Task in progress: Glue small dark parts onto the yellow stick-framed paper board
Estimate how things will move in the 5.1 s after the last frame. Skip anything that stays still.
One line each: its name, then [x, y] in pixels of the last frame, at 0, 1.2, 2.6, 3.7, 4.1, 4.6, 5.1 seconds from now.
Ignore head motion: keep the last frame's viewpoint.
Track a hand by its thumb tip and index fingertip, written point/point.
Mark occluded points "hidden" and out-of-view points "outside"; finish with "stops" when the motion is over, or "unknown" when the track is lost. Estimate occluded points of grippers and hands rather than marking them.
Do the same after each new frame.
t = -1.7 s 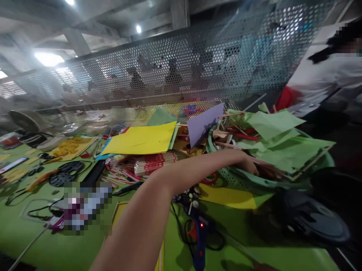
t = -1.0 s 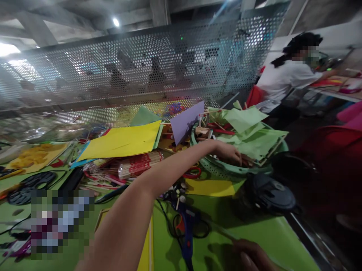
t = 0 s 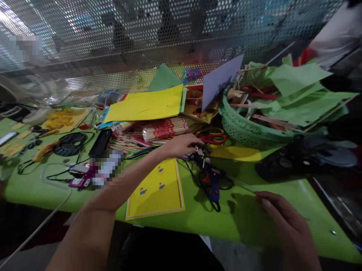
blue hot glue gun: [214, 179] [239, 189] [221, 191] stops
yellow stick-framed paper board: [154, 189] [154, 189] [151, 193] [146, 196] stops
small flat black stone: hidden hidden hidden [178, 146] [164, 154] stops
left hand: [196, 149]/[204, 146] [182, 151]/[181, 151] [153, 174]/[159, 165] [161, 156]/[171, 148] [161, 157]/[167, 154] [159, 156]/[162, 154] [159, 156]/[164, 152]
right hand: [262, 202]/[259, 195] [238, 202]/[241, 189] [191, 156]/[195, 153] [175, 145]/[180, 143] [166, 151]/[171, 149] [163, 152]/[165, 150] [164, 155]/[169, 160]

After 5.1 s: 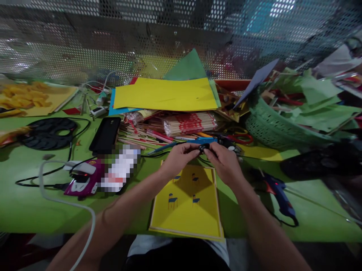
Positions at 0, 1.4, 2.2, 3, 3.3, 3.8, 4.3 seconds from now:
small flat black stone: [204, 148] [194, 156] stops
left hand: [201, 152]/[203, 148] [191, 163]/[195, 160] [191, 163]/[194, 162] [191, 163]/[193, 163] [191, 163]/[193, 162] [191, 164]/[195, 162] [192, 161]/[196, 156]
right hand: [205, 151]/[211, 157] [197, 159]/[200, 164] stops

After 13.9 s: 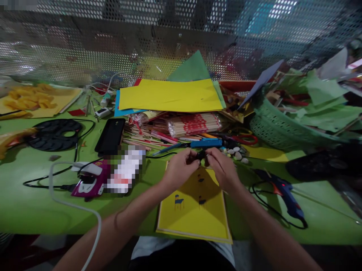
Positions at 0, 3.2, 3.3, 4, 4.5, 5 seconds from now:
small flat black stone: [201, 155] [182, 172] [180, 169] [196, 155] hidden hidden
left hand: [198, 161]/[198, 159] [179, 175]/[179, 171] [178, 173]/[177, 168] [194, 157]/[195, 156] [215, 156]/[214, 153] [225, 144]/[227, 142]

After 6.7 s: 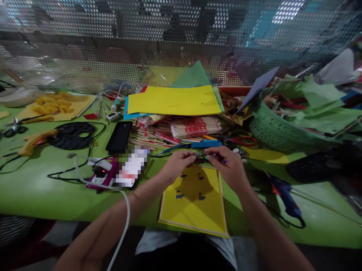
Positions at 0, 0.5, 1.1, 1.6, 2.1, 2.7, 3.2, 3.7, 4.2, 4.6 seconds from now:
left hand: [199, 157]/[201, 160] [195, 157]/[201, 157] [196, 160]/[202, 156] [195, 158]/[199, 152] [193, 162]/[200, 158] stops
right hand: [210, 156]/[206, 152] [197, 157]/[198, 156] [200, 158]/[202, 157] [201, 157]/[200, 157] [198, 161]/[202, 166] stops

